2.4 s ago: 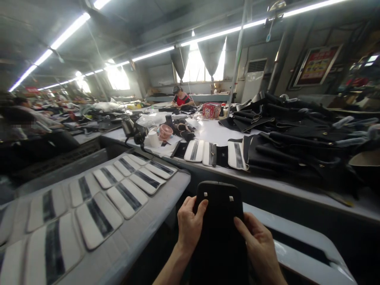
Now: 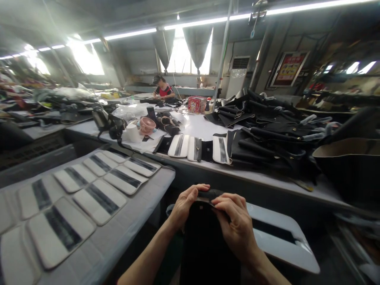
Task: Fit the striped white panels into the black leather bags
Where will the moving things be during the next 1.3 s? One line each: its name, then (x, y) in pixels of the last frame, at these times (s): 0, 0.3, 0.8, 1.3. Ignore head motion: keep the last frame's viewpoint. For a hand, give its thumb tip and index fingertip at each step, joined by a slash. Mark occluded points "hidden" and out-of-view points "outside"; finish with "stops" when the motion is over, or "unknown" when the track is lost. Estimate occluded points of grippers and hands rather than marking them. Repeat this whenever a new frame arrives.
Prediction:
black leather bag with metal studs: (209, 241) (208, 252) (213, 263) (206, 260)
left hand: (197, 189)/(208, 191) (209, 207)/(215, 196) (215, 216)/(221, 207) (194, 207)/(215, 204)
right hand: (218, 207)/(215, 211) (225, 234)/(214, 239) outside (218, 213)/(217, 220)

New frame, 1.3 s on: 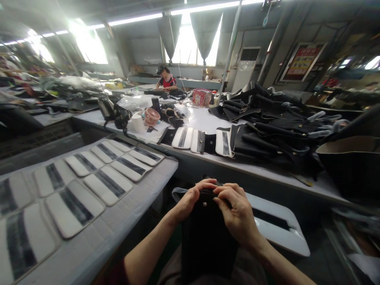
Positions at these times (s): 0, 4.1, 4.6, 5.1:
black leather bag with metal studs: (207, 234) (192, 194) (188, 208) (184, 221)
right hand: (219, 196)/(218, 202) (215, 191)/(207, 199) unknown

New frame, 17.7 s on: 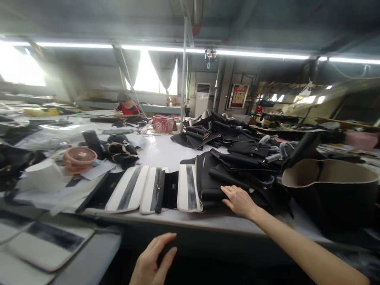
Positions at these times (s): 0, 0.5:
flat black leather bag: (235, 176) (232, 159)
right hand: (225, 199)/(220, 189) (236, 157)/(238, 161)

